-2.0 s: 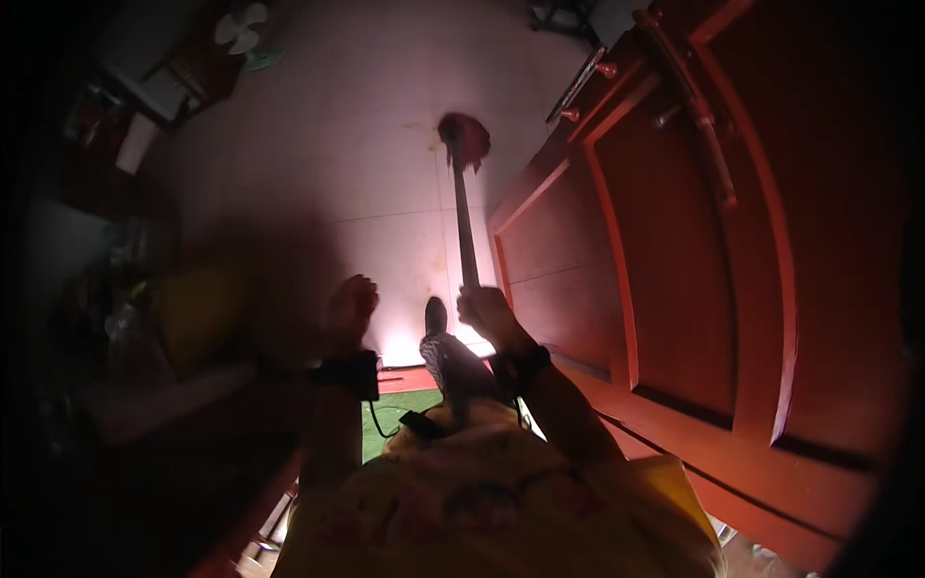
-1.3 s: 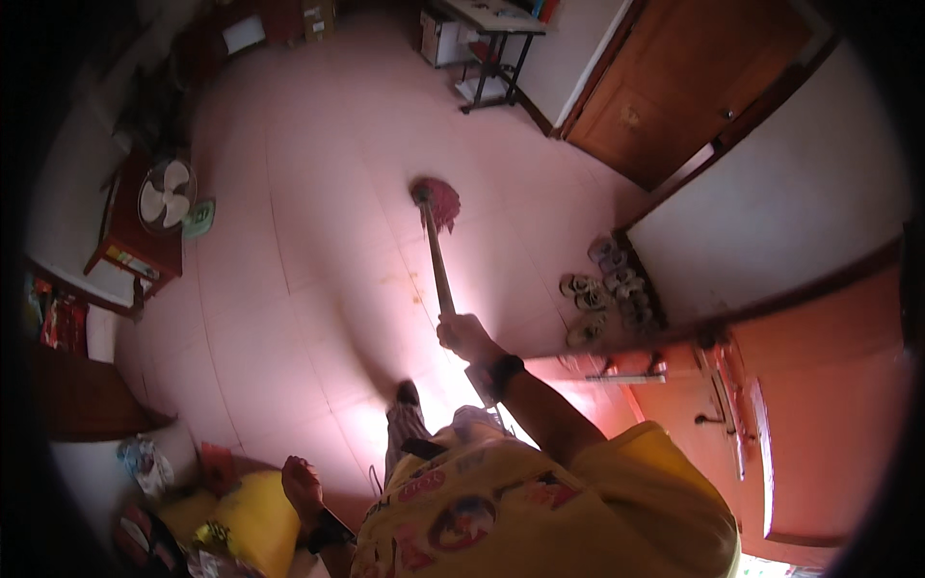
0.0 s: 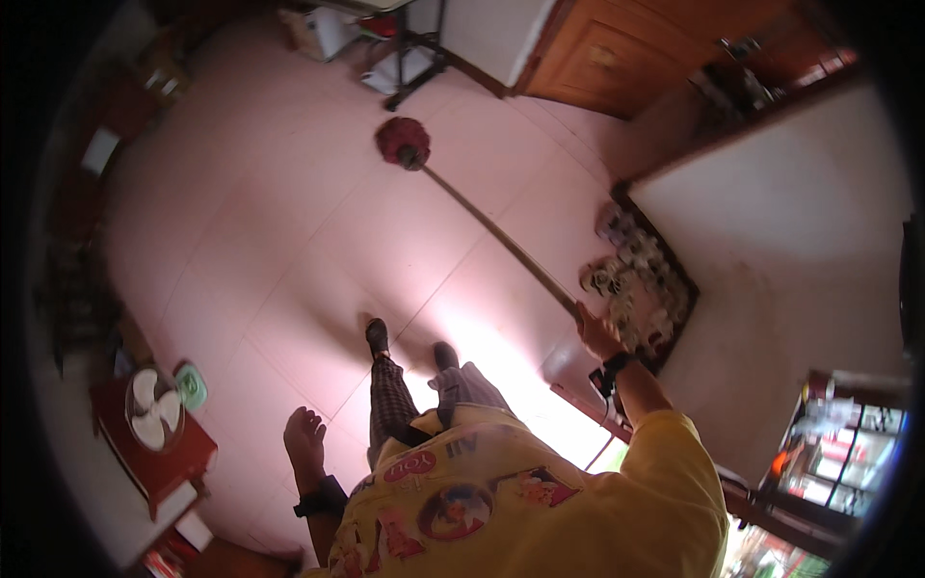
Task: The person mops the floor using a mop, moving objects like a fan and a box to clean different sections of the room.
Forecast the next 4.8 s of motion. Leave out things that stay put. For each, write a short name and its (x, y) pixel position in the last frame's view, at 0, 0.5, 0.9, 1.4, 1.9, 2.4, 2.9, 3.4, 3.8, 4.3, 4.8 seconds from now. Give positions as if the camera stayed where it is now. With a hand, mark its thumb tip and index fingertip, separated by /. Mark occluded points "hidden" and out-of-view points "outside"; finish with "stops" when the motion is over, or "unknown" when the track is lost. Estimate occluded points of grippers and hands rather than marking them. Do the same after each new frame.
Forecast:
red string mop with wooden handle: (484, 221) (483, 330) (485, 307) (577, 231) (619, 170) (581, 176) (611, 142) (653, 120) (667, 108) (672, 106) (674, 111)
carved orange wooden door: (629, 43) (629, 43) (629, 43) (629, 43) (629, 43) (629, 43) outside outside outside outside outside
left hand: (302, 412)/(306, 408) (288, 247)/(293, 251) (312, 204)/(316, 209) (350, 123)/(349, 123) (411, 57)/(412, 60) (529, 14)/(529, 18) (597, 0)/(598, 5) (592, 9)/(595, 13) (583, 16)/(586, 20) (589, 22)/(591, 27) (616, 9)/(614, 11)
right hand: (578, 321)/(580, 301) (497, 545)/(509, 547) (478, 537)/(483, 540) (518, 344)/(511, 337) (581, 216)/(581, 223) (491, 288)/(485, 301) (549, 197)/(542, 208) (624, 142)/(623, 150) (650, 117)/(650, 127) (663, 117)/(656, 122) (666, 131)/(662, 134)

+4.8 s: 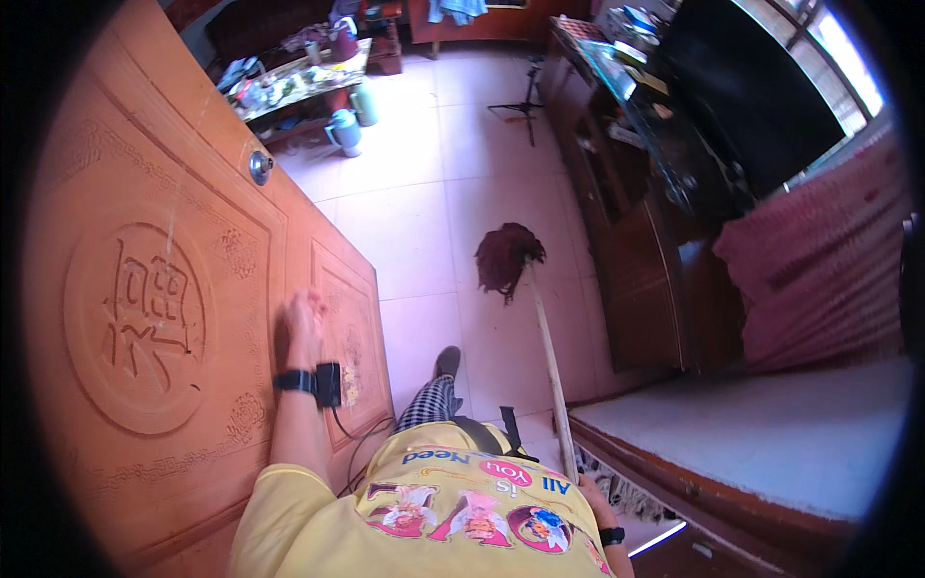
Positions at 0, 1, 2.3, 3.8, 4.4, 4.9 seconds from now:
red string mop with wooden handle: (545, 335) (543, 257) (480, 125) (472, 292) (482, 305) (493, 211)
carved orange wooden door: (195, 340) (190, 336) (207, 272) (197, 289) (196, 293) (208, 295)
left hand: (305, 290)/(309, 289) (240, 199)/(240, 196) (341, 197)/(338, 190) (300, 177)/(298, 170) (280, 187)/(277, 180) (268, 200)/(264, 195)
right hand: (561, 485)/(559, 485) (605, 380)/(614, 375) (505, 167)/(503, 163) (562, 456)/(568, 445) (581, 509)/(586, 510) (535, 306)/(538, 308)

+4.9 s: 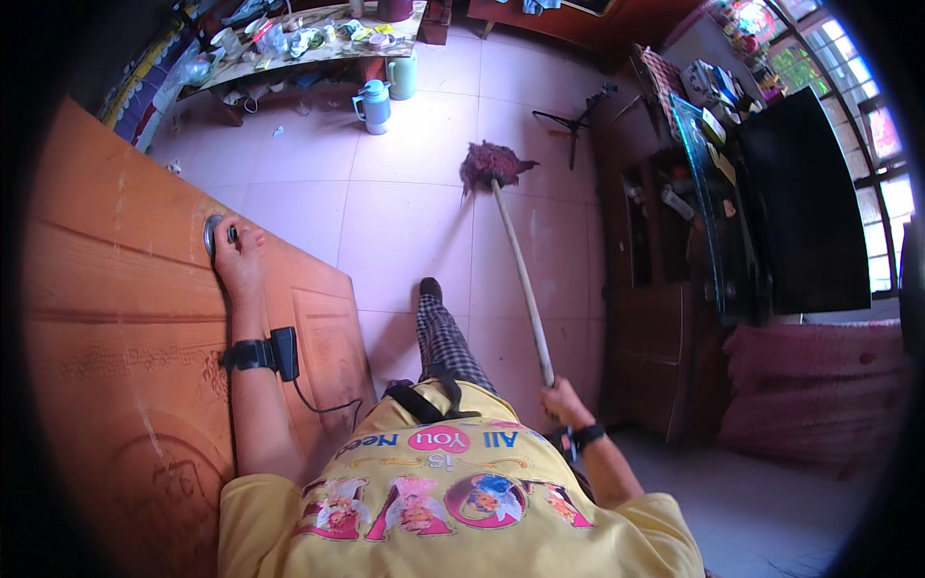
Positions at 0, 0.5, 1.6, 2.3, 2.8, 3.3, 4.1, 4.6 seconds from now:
red string mop with wooden handle: (520, 267) (489, 115) (439, 265) (372, 235) (282, 159) (218, 148) (170, 129) (159, 113)
carved orange wooden door: (173, 368) (195, 335) (168, 431) (162, 422) (145, 419) (91, 283) stops
left hand: (246, 229)/(242, 220) (210, 293)/(202, 289) (148, 339)/(140, 336) (150, 369)/(138, 372) (159, 437)/(150, 448) (165, 333)/(168, 336) (139, 231)/(142, 230) (144, 168)/(147, 167)
right hand: (540, 390)/(543, 393) (495, 172)/(498, 178) (567, 433)/(577, 432) (500, 335)/(511, 337) (365, 186)/(368, 183) (261, 168)/(264, 164) (175, 157)/(177, 156) (161, 133)/(162, 130)

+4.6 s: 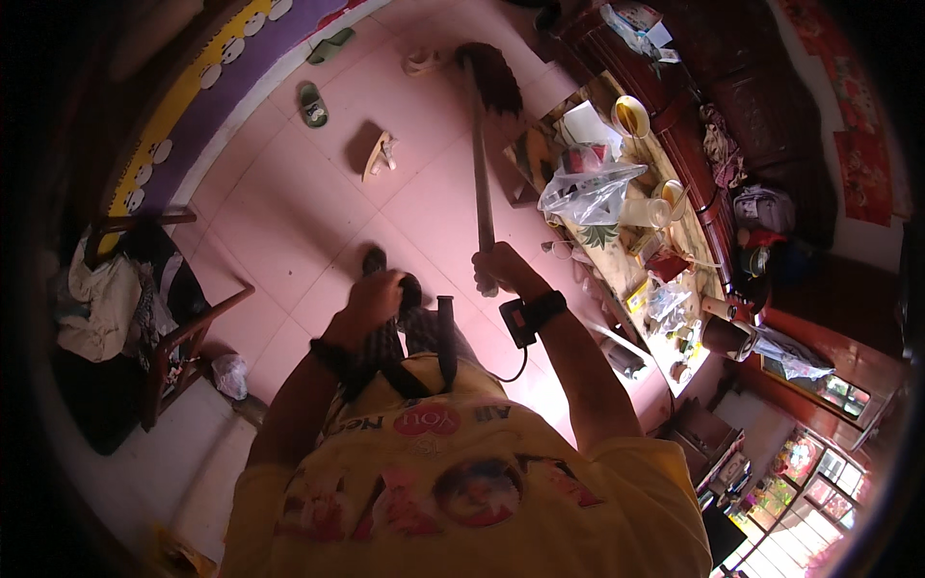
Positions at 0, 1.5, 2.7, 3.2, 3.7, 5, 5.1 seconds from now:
red string mop with wooden handle: (483, 173) (469, 87) (403, 352) (363, 442) (343, 396) (373, 128) (376, 153)
left hand: (399, 286)/(400, 275) (460, 117)/(474, 109) (361, 380)/(366, 382) (309, 460)/(312, 462) (309, 432)/(316, 432) (362, 155)/(372, 157) (360, 189)/(368, 191)
right hand: (473, 262)/(483, 270) (476, 182)/(482, 184) (273, 492)/(283, 501) (218, 546)/(234, 553) (271, 574)/(292, 573) (322, 246)/(334, 247) (311, 309)/(325, 305)

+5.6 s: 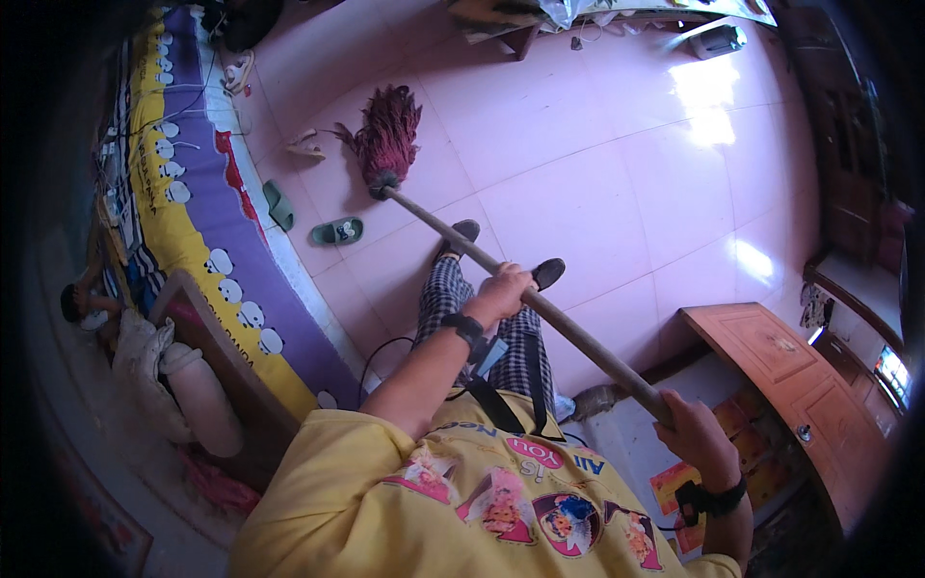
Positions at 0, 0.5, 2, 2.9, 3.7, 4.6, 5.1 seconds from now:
red string mop with wooden handle: (480, 256) (372, 238) (693, 324) (494, 329) (356, 259) (446, 380) (528, 342)
beige strappy sandal: (305, 146) (264, 150) (264, 136) (264, 136) hidden hidden hidden
plain green slipper: (277, 205) (277, 205) (277, 205) (277, 205) (259, 191) hidden hidden
left hand: (515, 295)/(522, 287) (374, 246)/(374, 236) (671, 349)/(672, 346) (529, 363)/(528, 355) (378, 274)/(380, 265) (474, 362)/(469, 358) (565, 320)/(563, 314)
right hand: (658, 427)/(663, 402) (501, 302)/(502, 290) (665, 506)/(686, 484) (660, 459)/(656, 441) (468, 347)/(455, 313) (569, 372)/(539, 359) (730, 350)/(700, 334)

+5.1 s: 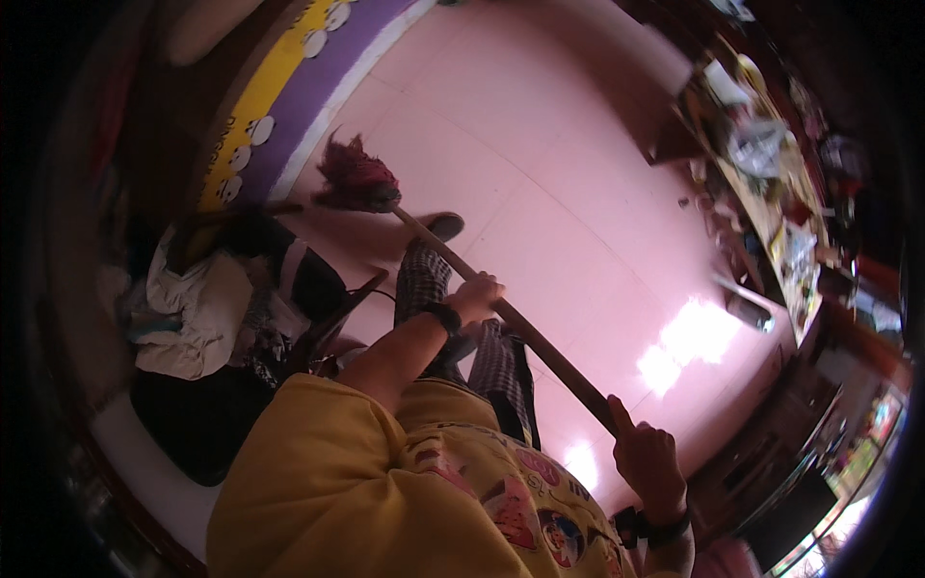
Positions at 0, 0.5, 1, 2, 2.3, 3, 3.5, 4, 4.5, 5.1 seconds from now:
red string mop with wooden handle: (471, 275) (589, 424) (635, 473) (412, 185) (437, 247) (590, 409) (606, 467) (600, 478) (692, 385) (688, 346)
left hand: (495, 307)/(499, 301) (576, 458)/(578, 457) (612, 505)/(615, 503) (422, 203)/(429, 192) (440, 263)/(445, 252) (566, 432)/(566, 430) (571, 471)/(570, 470) (563, 490)/(563, 491) (663, 383)/(665, 387) (655, 350)/(660, 351)
right hand: (630, 443)/(624, 403) outside outside (496, 334)/(503, 297) (546, 405)/(543, 366) (558, 562)/(567, 552) (507, 559)/(518, 554) outside (631, 502)/(640, 489) (657, 489)/(665, 472)

